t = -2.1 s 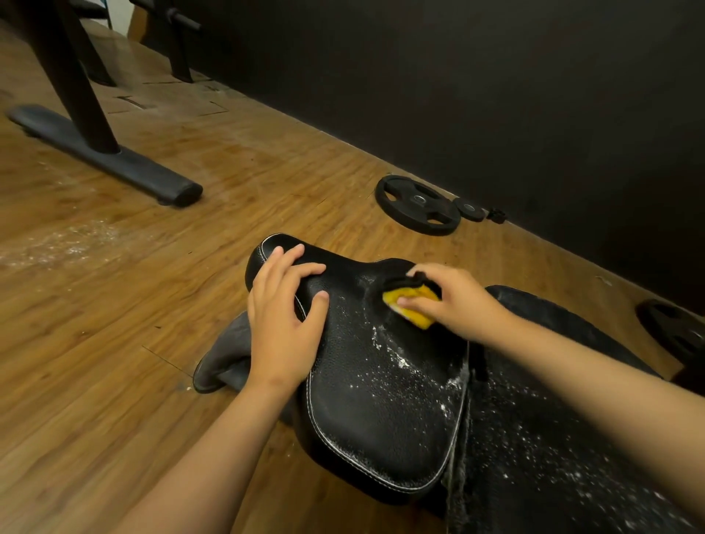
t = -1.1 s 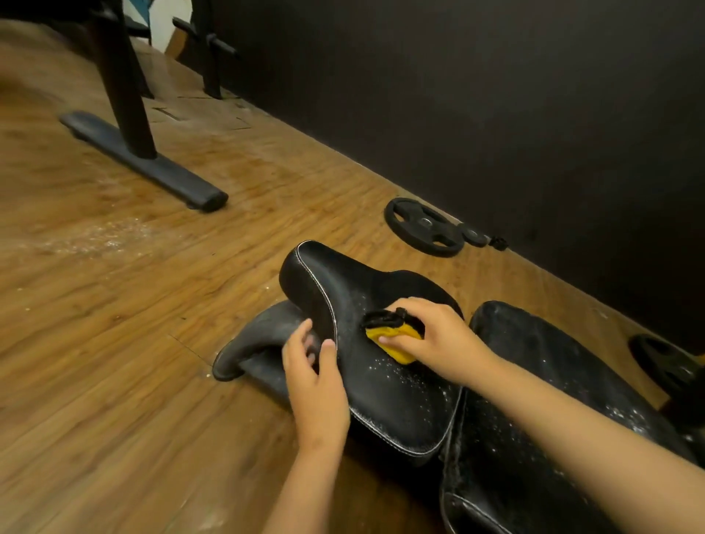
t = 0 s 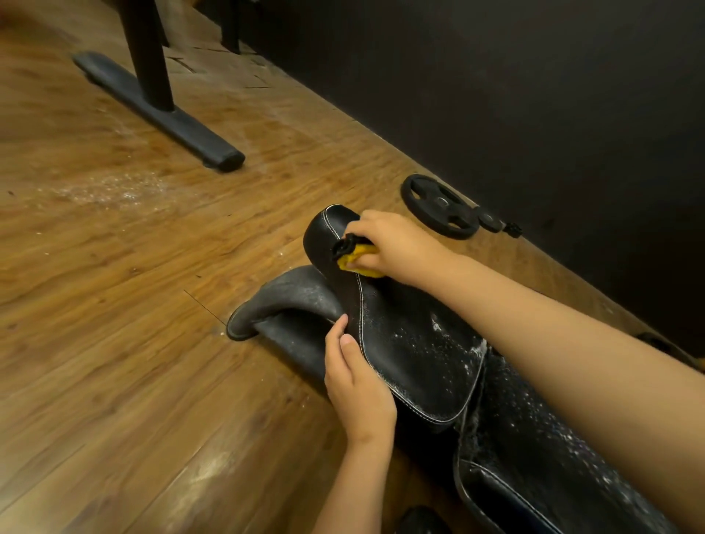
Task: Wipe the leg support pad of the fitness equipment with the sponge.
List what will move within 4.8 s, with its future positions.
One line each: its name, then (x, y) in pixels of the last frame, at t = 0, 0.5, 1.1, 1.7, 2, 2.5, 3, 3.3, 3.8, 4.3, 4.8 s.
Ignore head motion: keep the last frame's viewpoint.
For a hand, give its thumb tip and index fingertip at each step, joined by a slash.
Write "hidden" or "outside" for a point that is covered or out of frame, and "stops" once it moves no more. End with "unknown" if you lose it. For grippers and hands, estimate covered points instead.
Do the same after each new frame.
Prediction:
yellow and black sponge: (356, 257) (408, 366) (437, 343) (493, 307) (448, 324) (460, 330) (489, 306) (487, 373) (478, 273) (497, 361) (495, 279)
left hand: (339, 335)/(347, 311) (345, 328)/(354, 312) (357, 322)/(359, 319) (379, 322)/(358, 315) (377, 321)/(357, 315) (371, 319)/(356, 314) stops
right hand: (346, 265)/(348, 244) (391, 376)/(385, 349) (423, 340)/(429, 319) (480, 301)/(488, 297) (436, 322)/(440, 311) (447, 333)/(450, 313) (476, 306)/(489, 300) (477, 381)/(478, 365) (474, 277)/(478, 268) (486, 370)/(491, 350) (494, 287)/(504, 275)

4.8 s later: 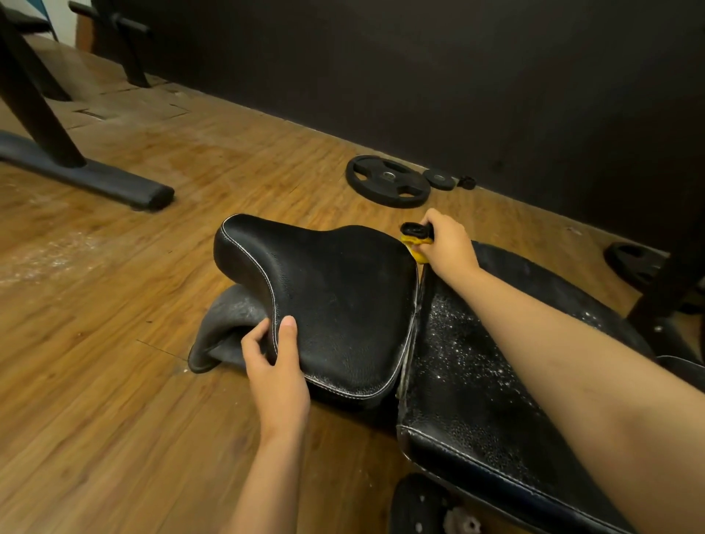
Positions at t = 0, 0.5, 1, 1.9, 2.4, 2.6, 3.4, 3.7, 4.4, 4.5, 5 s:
yellow and black sponge: (416, 240) (413, 254) (402, 343) (285, 269) (331, 302) (366, 285) (339, 228) (330, 310) (530, 411) (593, 463) outside
left hand: (283, 318)/(273, 314) (281, 318)/(272, 315) (281, 318)/(271, 315) (262, 329)/(277, 327) (292, 284)/(275, 274) (297, 292)/(272, 274) (274, 294)/(275, 275) (259, 306)/(275, 287) (413, 345)/(427, 330) (441, 363)/(454, 349) (440, 410)/(419, 378)
right hand: (419, 248)/(423, 234) (416, 264)/(418, 250) (398, 352)/(406, 335) (275, 276)/(277, 262) (330, 310)/(314, 293) (362, 291)/(350, 277) (333, 230)/(333, 217) (326, 316)/(308, 296) (510, 404)/(524, 381) (569, 451)/(596, 425) outside

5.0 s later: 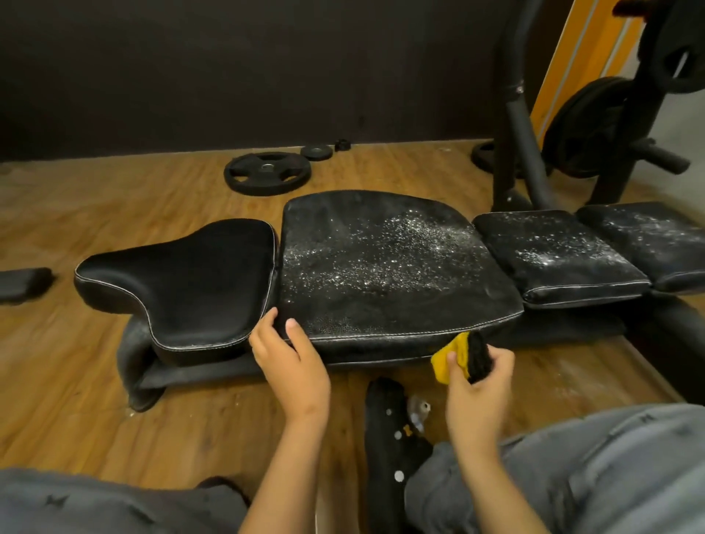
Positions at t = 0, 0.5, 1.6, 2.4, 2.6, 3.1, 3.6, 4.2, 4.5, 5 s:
yellow and black sponge: (460, 358) (505, 348) (506, 349) (411, 378) (438, 372) (383, 384) (377, 387) (376, 382) (295, 385) (337, 381)
left hand: (287, 320)/(275, 309) (283, 324)/(275, 309) (281, 325)/(275, 311) (284, 322)/(276, 310) (286, 322)/(277, 308) (325, 367)/(305, 376) (383, 382)/(378, 382) (380, 370)/(382, 372) (290, 371)/(289, 371) (333, 369)/(324, 375)
right hand: (450, 354)/(470, 350) (496, 346)/(510, 331) (500, 343)/(515, 339) (410, 370)/(421, 368) (434, 365)/(447, 362) (377, 373)/(393, 370) (466, 355)/(469, 349) (442, 330)/(436, 312) stops

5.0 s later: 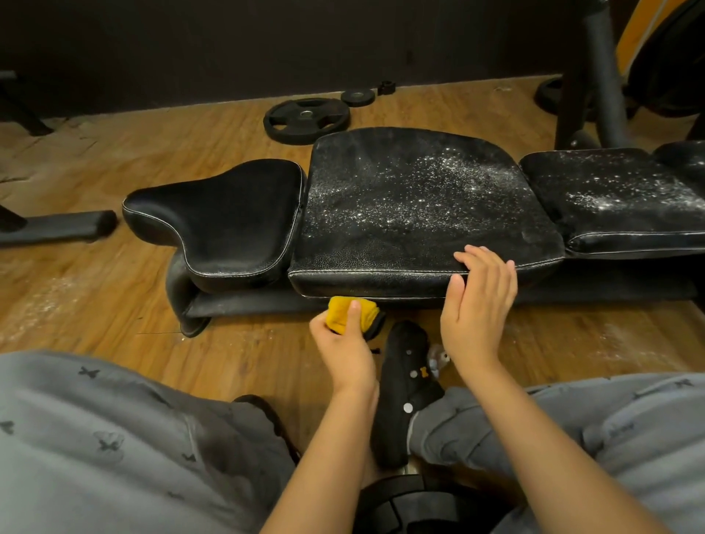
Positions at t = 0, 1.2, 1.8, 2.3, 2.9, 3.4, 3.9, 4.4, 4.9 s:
yellow and black sponge: (354, 316) (386, 291) (390, 310) (369, 288) (397, 285) (502, 293) (478, 286) (502, 269) (439, 190)
left hand: (350, 305)/(341, 309) (393, 289)/(383, 279) (393, 297)/(379, 307) (374, 272)/(356, 280) (350, 279)/(353, 268) (339, 286)/(326, 264) (340, 285)/(325, 264) (345, 246)/(335, 235) (286, 185)/(289, 170)
right hand: (462, 272)/(460, 254) (462, 272)/(459, 254) (465, 274)/(459, 254) (455, 289)/(457, 271) (381, 290)/(404, 285) (494, 286)/(509, 290) (466, 278)/(482, 279) (491, 258)/(510, 259) (419, 192)/(436, 180)

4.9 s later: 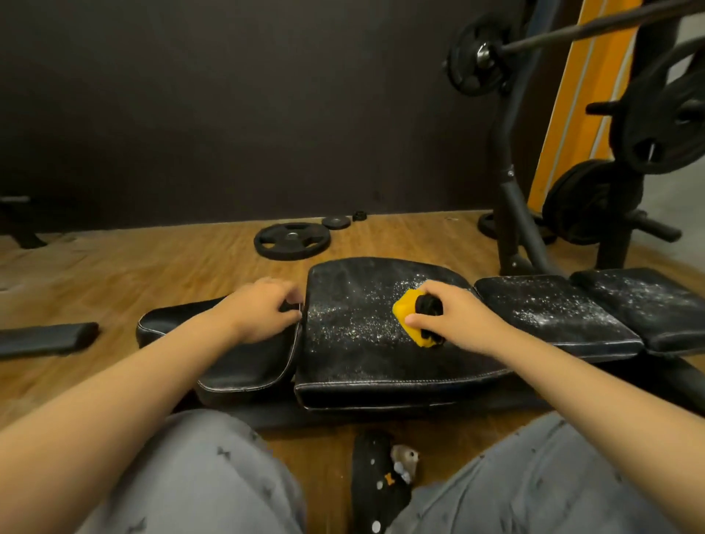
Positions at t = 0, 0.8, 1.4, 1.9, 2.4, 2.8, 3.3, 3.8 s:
yellow and black sponge: (419, 316) (333, 253) (314, 257) (326, 254) (351, 253) (327, 256) (390, 254) (455, 269)
left hand: (299, 312)/(300, 299) (316, 282)/(313, 271) (317, 267)/(308, 287) stops
right hand: (404, 318)/(416, 308) (324, 248)/(331, 243) (306, 258)/(306, 259) (317, 256)/(315, 255) (344, 259)/(344, 259) (322, 260)/(320, 261) (384, 257)/(386, 260) (446, 270)/(444, 273)

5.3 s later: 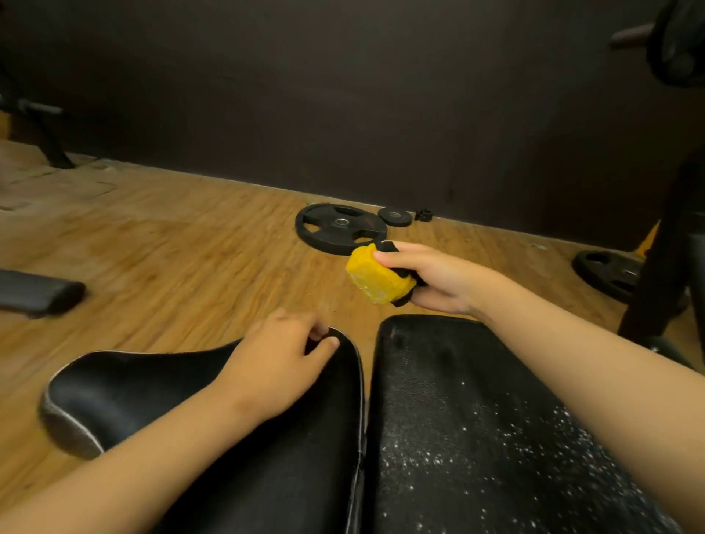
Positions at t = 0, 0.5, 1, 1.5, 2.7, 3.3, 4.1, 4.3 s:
yellow and black sponge: (381, 273) (234, 316) (300, 316) (260, 325) (472, 331) (387, 343) (398, 353) (447, 325)
left hand: (338, 331)/(335, 327) (204, 338)/(204, 345) (202, 338)/(206, 347) (202, 336)/(207, 345) (397, 418)/(396, 387) (411, 411)/(403, 386) stops
right hand: (371, 256)/(357, 253) (232, 311)/(242, 302) (299, 325)/(313, 310) (261, 329)/(274, 317) (467, 321)/(470, 313) (376, 347)/(372, 328) (387, 354)/(382, 332) (435, 324)/(432, 305)

